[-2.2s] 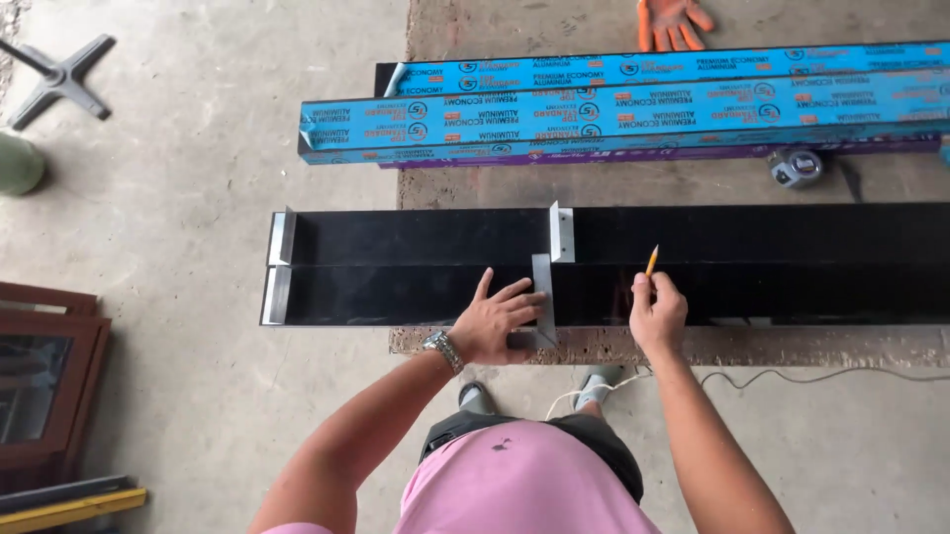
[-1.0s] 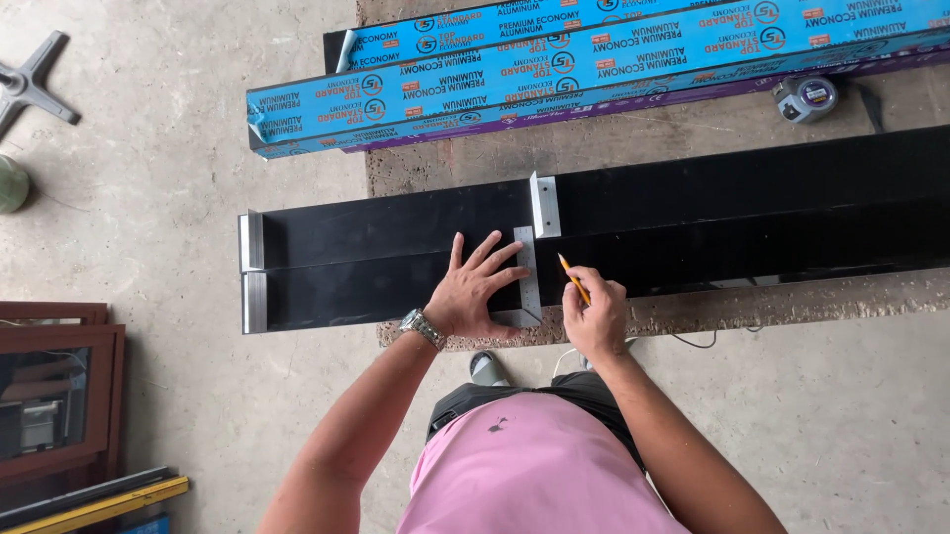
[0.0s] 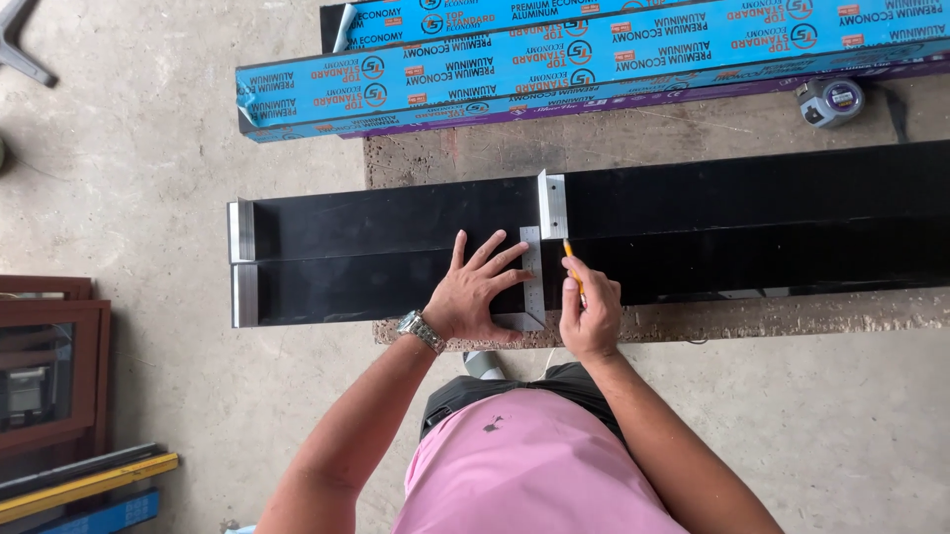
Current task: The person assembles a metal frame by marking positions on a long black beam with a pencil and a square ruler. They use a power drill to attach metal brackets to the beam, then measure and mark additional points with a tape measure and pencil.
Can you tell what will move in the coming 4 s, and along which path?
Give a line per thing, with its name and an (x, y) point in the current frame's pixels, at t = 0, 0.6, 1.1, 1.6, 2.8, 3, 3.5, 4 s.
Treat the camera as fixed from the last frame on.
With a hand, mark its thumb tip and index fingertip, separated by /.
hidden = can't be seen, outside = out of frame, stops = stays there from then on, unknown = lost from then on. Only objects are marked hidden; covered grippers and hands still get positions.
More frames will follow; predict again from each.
yellow pencil: (572, 264) (576, 275) (569, 276) (557, 269) (564, 351) (618, 280) (630, 293) (661, 262)
metal try square: (531, 282) (517, 281) (525, 281) (533, 280) (535, 280) (531, 282) (555, 308) (625, 258)
left hand: (517, 342)/(534, 277) (499, 344)/(515, 281) (508, 342)/(531, 275) (516, 343)/(537, 272) (518, 339)/(537, 273) (515, 342)/(531, 276) (555, 357)/(549, 351) (670, 321)/(648, 304)
right hand: (568, 280)/(564, 259) (572, 285)/(568, 266) (567, 284)/(561, 267) (555, 277)/(552, 262) (576, 339)/(564, 339) (629, 298)/(611, 286) (640, 321)/(620, 305) (635, 308)/(642, 277)

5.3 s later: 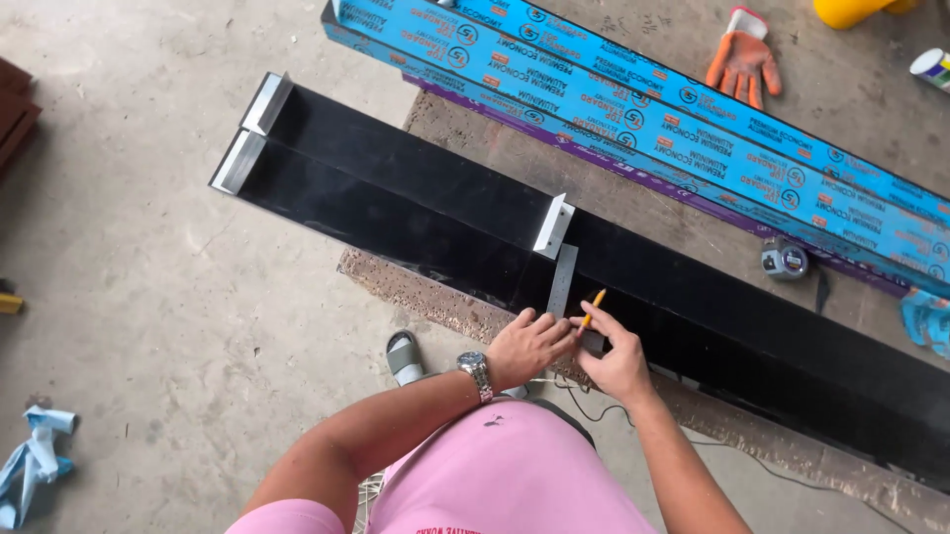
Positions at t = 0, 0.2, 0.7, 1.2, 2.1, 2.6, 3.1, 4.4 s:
yellow pencil: (592, 309) (595, 313) (659, 324) (623, 285) (572, 250) (581, 245) (583, 236) (639, 247)
metal try square: (561, 289) (553, 287) (577, 296) (580, 332) (553, 297) (554, 300) (550, 295) (573, 293)
left hand: (558, 349)/(570, 338) (559, 343)/(563, 337) (567, 347)/(577, 338) (559, 338)/(534, 311) (531, 341)/(535, 328) (516, 344)/(538, 311) (515, 344)/(545, 305) (548, 342)/(560, 327)
right hand: (572, 346)/(576, 309) (571, 351)/(581, 313) (666, 348)/(670, 332) (594, 302)/(612, 310) (554, 285)/(568, 266) (557, 287)/(573, 264) (556, 285)/(573, 255) (600, 287)/(624, 268)

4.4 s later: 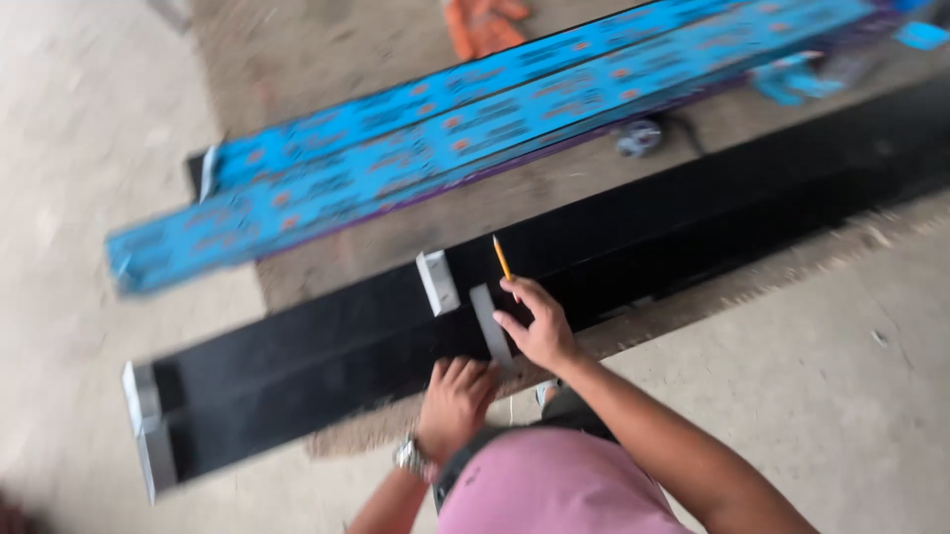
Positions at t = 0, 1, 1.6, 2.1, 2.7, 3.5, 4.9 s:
yellow pencil: (503, 260) outside (949, 190) outside outside hidden hidden
metal try square: (491, 329) (599, 189) (648, 164) (661, 179) (707, 141) (686, 147) (686, 147)
tape measure: (640, 138) (640, 138) (640, 138) (640, 138) (640, 138) (645, 136) (857, 163)
left hand: (501, 391)/(500, 370) (631, 212)/(602, 203) (673, 211)/(658, 197) (688, 209)/(670, 192) (749, 143)/(738, 142) (700, 127)/(654, 135) (897, 132)/(888, 120)
right hand: (502, 314)/(505, 286) (930, 290)/(940, 315) (934, 184)/(927, 189) outside outside outside outside

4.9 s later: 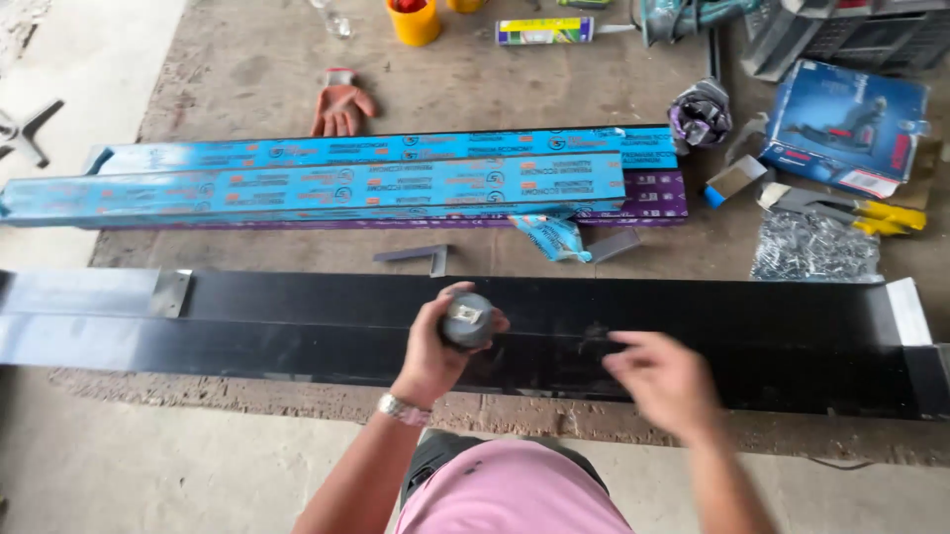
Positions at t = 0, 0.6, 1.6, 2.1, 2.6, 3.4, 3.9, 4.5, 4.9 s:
yellow pencil: hidden hidden hidden hidden hidden hidden (371, 386) (229, 370) (177, 349)
tape measure: (466, 319) (428, 385) hidden hidden (185, 354) (213, 348) (45, 347) (64, 348) (72, 348)
left hand: (451, 299)/(472, 287) (443, 416)/(437, 367) unknown
right hand: (612, 365)/(613, 340) (446, 375)/(450, 358) (655, 374)/(659, 387) (695, 360)/(689, 365) (477, 374)/(486, 362) (355, 376)/(365, 355) (364, 376)/(370, 354) (230, 350)/(231, 362) (170, 348)/(167, 344)

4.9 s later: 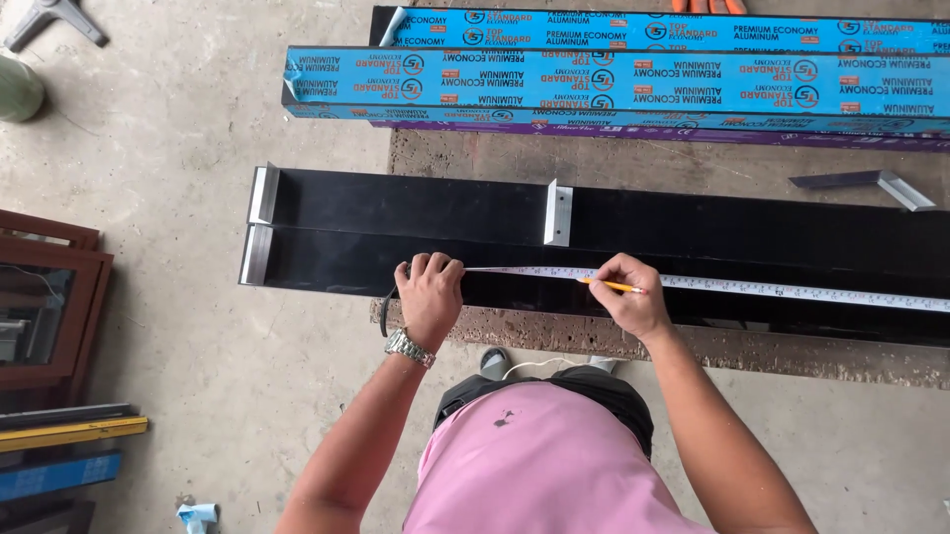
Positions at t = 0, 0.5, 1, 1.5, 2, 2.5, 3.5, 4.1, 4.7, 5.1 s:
yellow pencil: (612, 285) (606, 287) (604, 288) (610, 278) (576, 281) (686, 256) (742, 344) outside (918, 279) (743, 303)
metal try square: (865, 181) (865, 181) (865, 181) (865, 181) (865, 181) (865, 181) (865, 181) (876, 179) (874, 229) (666, 264)
tape measure: (433, 276) (433, 277) (432, 276) (432, 278) (434, 276) (434, 277) (574, 337) (655, 242) (718, 168) (718, 168)
left hand: (459, 273)/(459, 275) (460, 273)/(459, 275) (460, 273)/(459, 276) (460, 273)/(459, 276) (461, 273)/(458, 276) (460, 273)/(460, 275) (634, 355)/(590, 318) (811, 204)/(768, 181) outside/(920, 224) (705, 340)/(685, 274)
right hand: (594, 283)/(596, 278) (590, 285)/(594, 287) (589, 284)/(592, 288) (589, 274)/(591, 276) (561, 281)/(563, 283) (698, 253)/(688, 253) (765, 348)/(728, 331) (924, 182)/(937, 182) (857, 297)/(880, 308) (697, 332)/(717, 318)

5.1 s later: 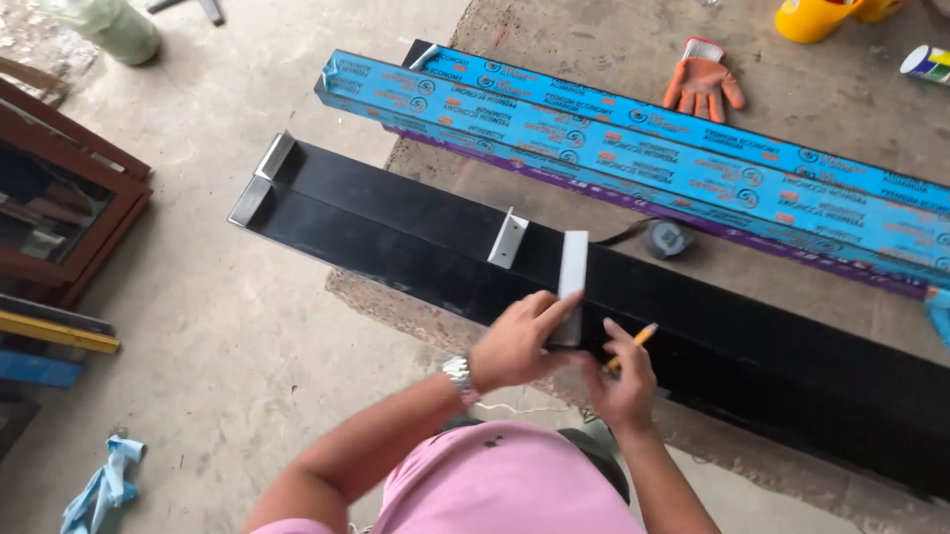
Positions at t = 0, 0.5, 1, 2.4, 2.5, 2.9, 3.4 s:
yellow pencil: (632, 346) (568, 361) (517, 328) (481, 387) (501, 392) (658, 457) hidden
metal try square: (572, 289) (479, 314) (481, 309) (484, 311) (485, 310) (476, 339) outside
long black beam: (594, 329) (567, 346) (590, 361) stops
left hand: (580, 362)/(581, 298) (465, 376)/(480, 337) (447, 357)/(480, 308) (455, 353)/(482, 307) (457, 352)/(478, 314) (475, 393)/(483, 381) outside
right hand: (586, 362)/(608, 355) (524, 375)/(552, 361) (520, 343)/(519, 319) (480, 369)/(478, 375) (496, 384)/(490, 388) (655, 466)/(641, 454) outside

